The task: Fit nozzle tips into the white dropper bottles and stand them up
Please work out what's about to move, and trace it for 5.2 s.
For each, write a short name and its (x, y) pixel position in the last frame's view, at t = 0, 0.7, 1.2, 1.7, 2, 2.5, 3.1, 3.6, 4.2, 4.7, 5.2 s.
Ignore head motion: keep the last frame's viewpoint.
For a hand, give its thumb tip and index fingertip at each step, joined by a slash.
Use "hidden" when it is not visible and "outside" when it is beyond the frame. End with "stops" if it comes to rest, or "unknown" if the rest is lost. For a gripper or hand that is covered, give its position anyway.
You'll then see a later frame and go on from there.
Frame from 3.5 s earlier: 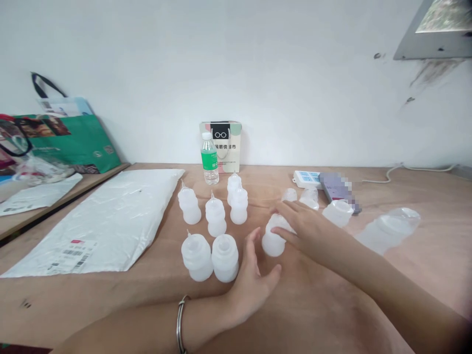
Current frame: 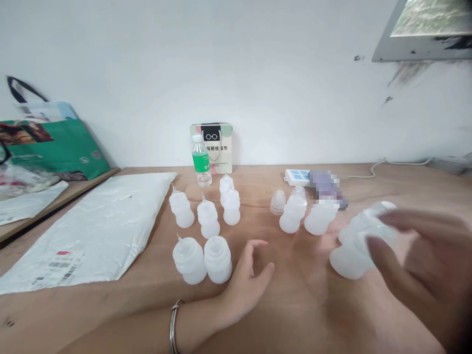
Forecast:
white dropper bottle: (292, 215) (292, 215) (292, 215) (277, 233) (258, 254) (263, 258) (263, 255) (256, 212) (251, 188) stops
white dropper bottle: (232, 207) (232, 207) (232, 207) (232, 207) (232, 207) (232, 207) (232, 207) (232, 207) (232, 207) (244, 212) (263, 250)
clear dome cap: (278, 200) (276, 183) (309, 186) (282, 216) (258, 240) (270, 238) (269, 238) (259, 196) (252, 173) stops
left hand: (269, 266)/(267, 248) (270, 266)/(268, 248) (269, 265)/(268, 249) (271, 266)/(259, 235) (276, 263)/(268, 237) (279, 266)/(272, 239) (275, 267)/(271, 246) (267, 263)/(253, 230) (266, 266)/(256, 233) (264, 261)/(250, 231) (275, 263)/(268, 241)

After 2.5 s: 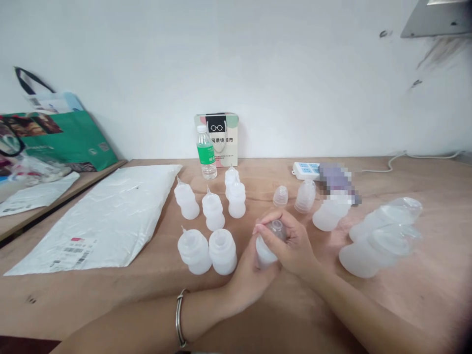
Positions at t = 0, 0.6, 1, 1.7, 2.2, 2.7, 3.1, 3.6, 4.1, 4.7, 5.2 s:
white dropper bottle: (266, 251) (266, 248) (260, 205) (255, 180) stops
white dropper bottle: (237, 201) (237, 201) (237, 201) (237, 201) (248, 204) (267, 244) (264, 244) (264, 242) (264, 244) (264, 245) (262, 241)
clear dome cap: (275, 232) (274, 231) (264, 188) (257, 165) stops
clear dome cap: (281, 195) (281, 195) (281, 195) (281, 195) (281, 195) (281, 195) (282, 190) (272, 226) (269, 231) (269, 228) (266, 225)
left hand: (283, 259)/(276, 232) (279, 260)/(275, 239) (271, 257)/(257, 223) (270, 259)/(260, 226) (267, 255)/(253, 224) (279, 257)/(272, 234) (277, 255)/(270, 235) (277, 253)/(270, 235) (278, 252)/(270, 230) (278, 252)/(270, 229) (275, 251)/(266, 231)
right hand: (257, 226)/(260, 229) (254, 238)/(261, 223) (252, 203)/(262, 196) (254, 182)/(267, 169) (243, 205)/(250, 191) unknown

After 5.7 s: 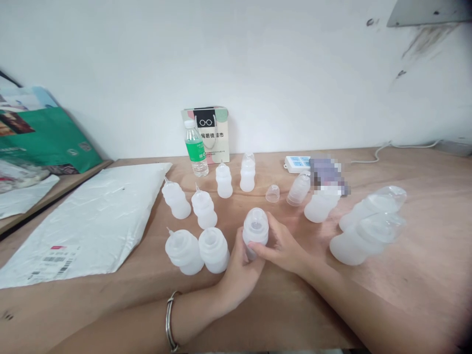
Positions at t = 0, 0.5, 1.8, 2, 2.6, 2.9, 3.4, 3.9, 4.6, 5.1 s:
white dropper bottle: (255, 237) (255, 235) (255, 236) (255, 236) (255, 236) (255, 236) (255, 236) (256, 232) (249, 186) (249, 184)
clear dome cap: (256, 221) (256, 221) (256, 220) (256, 220) (256, 220) (256, 220) (256, 220) (257, 215) (250, 170) (250, 168)
left hand: (268, 248)/(260, 226) (268, 246)/(262, 226) (268, 246)/(261, 226) (268, 246)/(261, 224) (267, 247)/(261, 226) (268, 247)/(262, 226) (268, 246)/(260, 223) (265, 246)/(255, 219) (264, 250)/(247, 217) (263, 253)/(259, 228)
right hand: (250, 243)/(251, 225) (249, 243)/(250, 226) (248, 243)/(249, 225) (249, 244)/(249, 225) (249, 244)/(249, 225) (248, 244)/(249, 226) (248, 244)/(250, 226) (249, 236)/(251, 221) (242, 189)/(251, 178) (257, 197)/(255, 195)

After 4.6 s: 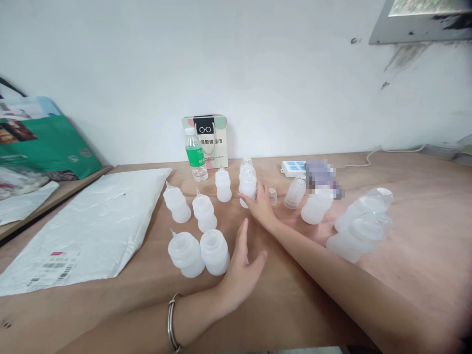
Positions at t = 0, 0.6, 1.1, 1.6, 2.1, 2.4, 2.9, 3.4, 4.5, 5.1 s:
white dropper bottle: (215, 252) (215, 252) (232, 227) (254, 220) (252, 236) (252, 236) (253, 235) (255, 236) stops
clear dome cap: (272, 197) (272, 197) (272, 197) (272, 197) (272, 198) (270, 198) (269, 200) (272, 209) (261, 219) (259, 222)
left hand: (263, 251)/(246, 220) (263, 254)/(259, 230) (266, 254)/(265, 238) (256, 243)/(244, 221) (262, 244)/(252, 224) (263, 245)/(253, 224) (263, 246)/(253, 224) (266, 247)/(260, 229) stops
right hand: (241, 193)/(250, 182) (256, 200)/(254, 198) (231, 231)/(230, 216) (250, 219)/(253, 202) (271, 202)/(270, 189) (271, 203)/(269, 189) (267, 202)/(267, 194) (276, 221)/(287, 203) (258, 231)/(263, 215) (254, 231)/(259, 215)

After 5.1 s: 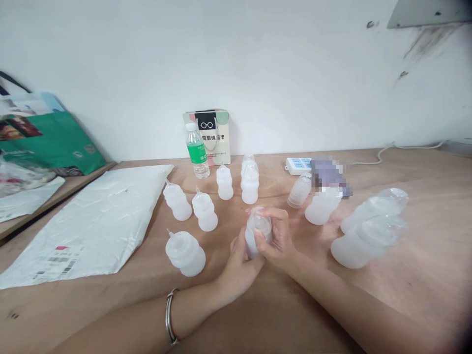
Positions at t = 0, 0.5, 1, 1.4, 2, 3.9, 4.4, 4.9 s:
white dropper bottle: (256, 239) (255, 233) (257, 221) (263, 201) (270, 187) (270, 187) hidden hidden
white dropper bottle: (186, 253) (186, 253) (186, 253) (186, 253) (186, 253) (200, 255) (259, 233) (254, 233)
clear dome cap: (260, 223) (257, 211) (257, 202) (265, 183) (271, 171) (271, 171) hidden hidden
stack of clear dome caps: (299, 192) (299, 192) (299, 192) (299, 192) (299, 192) (283, 196) (271, 184) (258, 195)
left hand: (265, 249)/(262, 232) (266, 238)/(260, 217) (263, 230)/(258, 206) (255, 229)/(245, 206) (255, 229)/(247, 208) (212, 258)/(202, 236) (268, 248)/(266, 225) (262, 247)/(260, 219)
right hand: (254, 232)/(259, 216) (252, 221)/(254, 203) (250, 217)/(253, 197) (256, 201)/(265, 185) (272, 198)/(281, 188) (260, 211)/(297, 176) (265, 218)/(264, 152) (266, 225)/(246, 173)

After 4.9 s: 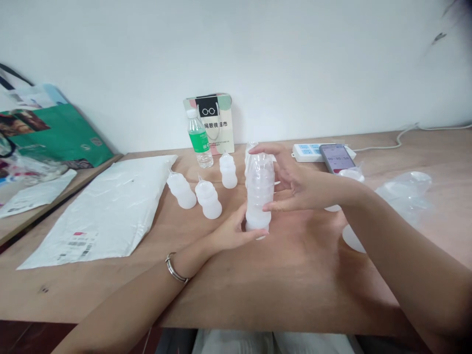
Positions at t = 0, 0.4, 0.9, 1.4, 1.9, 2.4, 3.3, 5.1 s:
white dropper bottle: (257, 219) (258, 219) (260, 219) (259, 222) (261, 222) (258, 220) (255, 192) (255, 192)
stack of clear dome caps: (260, 179) (261, 185) (275, 142) (270, 151) (244, 135) (241, 142) (283, 108) (269, 179)
left hand: (266, 233)/(265, 206) (266, 229)/(260, 198) (263, 218)/(262, 200) (267, 221)/(263, 203) (266, 216)/(266, 199) (266, 217)/(263, 198) (220, 205)/(182, 182) unknown
right hand: (270, 210)/(248, 157) (269, 213)/(248, 165) (262, 181)/(276, 110) (239, 180)/(281, 119) (218, 163)/(258, 94) (217, 167)/(252, 111) (244, 140)/(311, 63) (225, 215)/(289, 160)

